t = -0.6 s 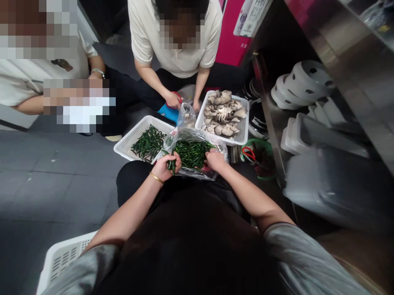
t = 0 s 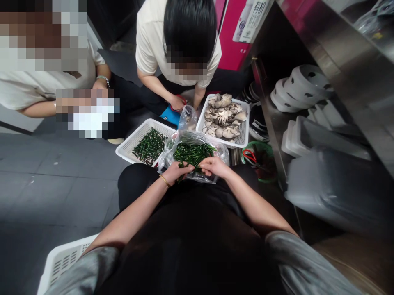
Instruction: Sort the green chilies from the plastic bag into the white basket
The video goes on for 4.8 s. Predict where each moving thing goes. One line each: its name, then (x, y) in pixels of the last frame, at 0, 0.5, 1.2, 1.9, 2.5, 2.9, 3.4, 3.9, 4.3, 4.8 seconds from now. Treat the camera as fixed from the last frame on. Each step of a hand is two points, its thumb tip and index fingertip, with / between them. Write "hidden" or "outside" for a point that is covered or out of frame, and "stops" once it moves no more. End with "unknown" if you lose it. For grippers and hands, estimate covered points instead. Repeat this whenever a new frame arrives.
handful of green chilies: (183, 168) (179, 173) (185, 167) (175, 170) (185, 169) (178, 176) (175, 171) (180, 176) (179, 181) (172, 180)
left hand: (194, 169)/(190, 172) (190, 168)/(186, 170) (199, 165)/(193, 168) (183, 163)/(179, 169) (196, 174)/(193, 174) (189, 171)/(187, 169) (188, 166)/(185, 166) (192, 176)/(187, 175) (185, 186)/(188, 179) (178, 174)/(177, 174)
right hand: (199, 165)/(200, 168) (205, 163)/(206, 157) (196, 157)/(196, 159) (213, 176)/(211, 176) (191, 166)/(193, 171) (207, 157)/(206, 162) (206, 167)/(208, 166) (192, 174)/(201, 179) (197, 178)/(204, 183) (195, 177)/(193, 172)

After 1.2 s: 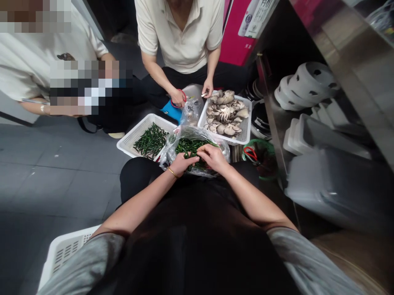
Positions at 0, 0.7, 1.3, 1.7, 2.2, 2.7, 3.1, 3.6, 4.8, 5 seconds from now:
handful of green chilies: (187, 161) (178, 164) (187, 164) (181, 169) (177, 165) (182, 170) (181, 175) (174, 173) (181, 170) (181, 171)
left hand: (201, 160)/(195, 163) (186, 157)/(181, 163) (198, 168)/(195, 168) (191, 165)/(189, 163) (190, 160)/(187, 160) (195, 170)/(189, 170) (188, 179)/(190, 173) (180, 168)/(179, 168) (191, 169)/(191, 168) (190, 166)/(189, 168)
right hand: (198, 151)/(198, 154) (213, 172)/(211, 172) (193, 161)/(195, 165) (209, 152)/(208, 157) (207, 163)/(209, 161) (193, 168)/(202, 173) (198, 172)/(205, 177) (196, 172)/(194, 167) (188, 160)/(191, 168) (196, 158)/(194, 158)

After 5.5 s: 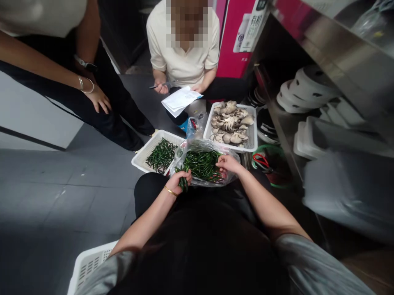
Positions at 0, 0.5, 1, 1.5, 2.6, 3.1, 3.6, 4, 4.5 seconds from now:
handful of green chilies: (183, 181) (191, 184) (191, 183) (190, 181) (200, 174) (170, 163) hidden hidden hidden
left hand: (190, 174)/(190, 174) (199, 179)/(198, 177) (198, 176)/(196, 174) (195, 172)/(194, 174) (203, 180)/(200, 176) (178, 159)/(173, 155) (159, 141)/(157, 139) (208, 176)/(209, 172) (206, 173)/(202, 174)
right hand: (217, 164)/(219, 165) (197, 175)/(202, 176) (198, 184)/(199, 180) (192, 189)/(199, 196) (208, 176)/(211, 177) (220, 165)/(219, 165) (220, 168)/(221, 168) (211, 168)/(211, 169) (215, 168)/(214, 167)

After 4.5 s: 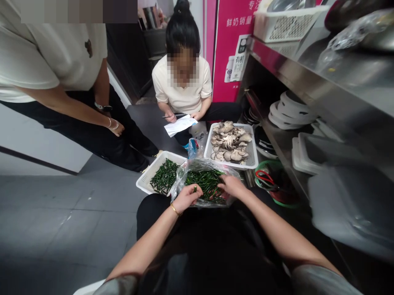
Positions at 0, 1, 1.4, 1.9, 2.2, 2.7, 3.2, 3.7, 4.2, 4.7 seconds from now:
handful of green chilies: (195, 191) (191, 192) (195, 193) (198, 200) (202, 204) (186, 195) (187, 196) (187, 196) (184, 198) (196, 199)
left hand: (206, 194)/(203, 196) (201, 194)/(199, 195) (202, 192)/(202, 193) (206, 202)/(200, 205) (208, 208)/(207, 209) (191, 190)/(191, 193) (193, 191)/(192, 194) (193, 191)/(192, 193) (191, 191)/(190, 194) (203, 200)/(203, 200)
right hand: (217, 189)/(217, 187) (216, 187)/(218, 189) (201, 187)/(202, 190) (204, 192)/(209, 200) (206, 192)/(212, 202) (221, 191)/(220, 188) (214, 190)/(214, 187) (208, 187)/(206, 180) (215, 180)/(213, 179) (200, 192)/(200, 187)

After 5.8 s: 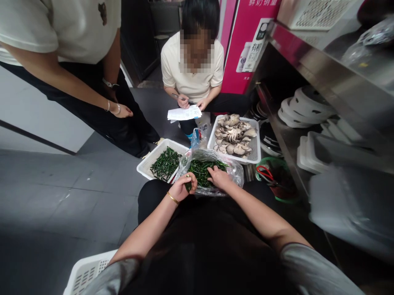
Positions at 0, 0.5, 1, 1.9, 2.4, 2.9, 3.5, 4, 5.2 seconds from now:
handful of green chilies: (188, 184) (188, 182) (199, 181) (199, 183) (191, 183) (200, 189) (189, 188) (194, 182) (186, 183)
left hand: (193, 179)/(193, 181) (197, 176)/(194, 177) (209, 181)/(205, 183) (210, 185)/(203, 188) (201, 179)/(199, 179) (207, 194)/(204, 196) (197, 186)/(195, 186) (204, 182)/(200, 182) (194, 175)/(191, 177)
right hand: (209, 177)/(209, 169) (221, 172)/(220, 172) (205, 173)/(204, 177) (205, 179)/(206, 180) (214, 168)/(216, 169) (204, 186)/(209, 191) (208, 174)/(209, 175) (202, 177)/(205, 179) (204, 174)/(201, 172)

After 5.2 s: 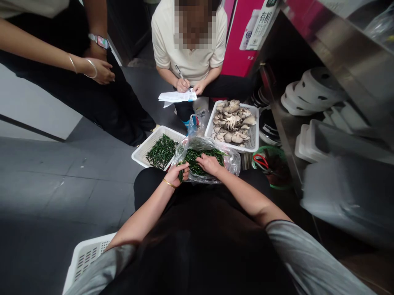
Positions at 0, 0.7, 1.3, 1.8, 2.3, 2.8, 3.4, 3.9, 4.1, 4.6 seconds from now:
handful of green chilies: (182, 173) (185, 164) (182, 169) (191, 171) (183, 172) (183, 168) (189, 172) (156, 149) hidden hidden
left hand: (190, 165)/(187, 167) (197, 166)/(192, 164) (192, 165)/(190, 163) (202, 173)/(197, 170) (192, 166)/(189, 167) (194, 164)/(192, 162) (199, 175)/(196, 170) (160, 142)/(154, 138) (159, 142)/(158, 138) (201, 189)/(204, 191)
right hand: (199, 164)/(197, 161) (204, 153)/(206, 155) (201, 165)/(203, 167) (196, 165)/(200, 167) (204, 170)/(204, 170) (209, 161)/(210, 163) (196, 162)/(200, 172) (200, 172)/(204, 171) (202, 168)/(204, 169) (207, 192)/(210, 194)

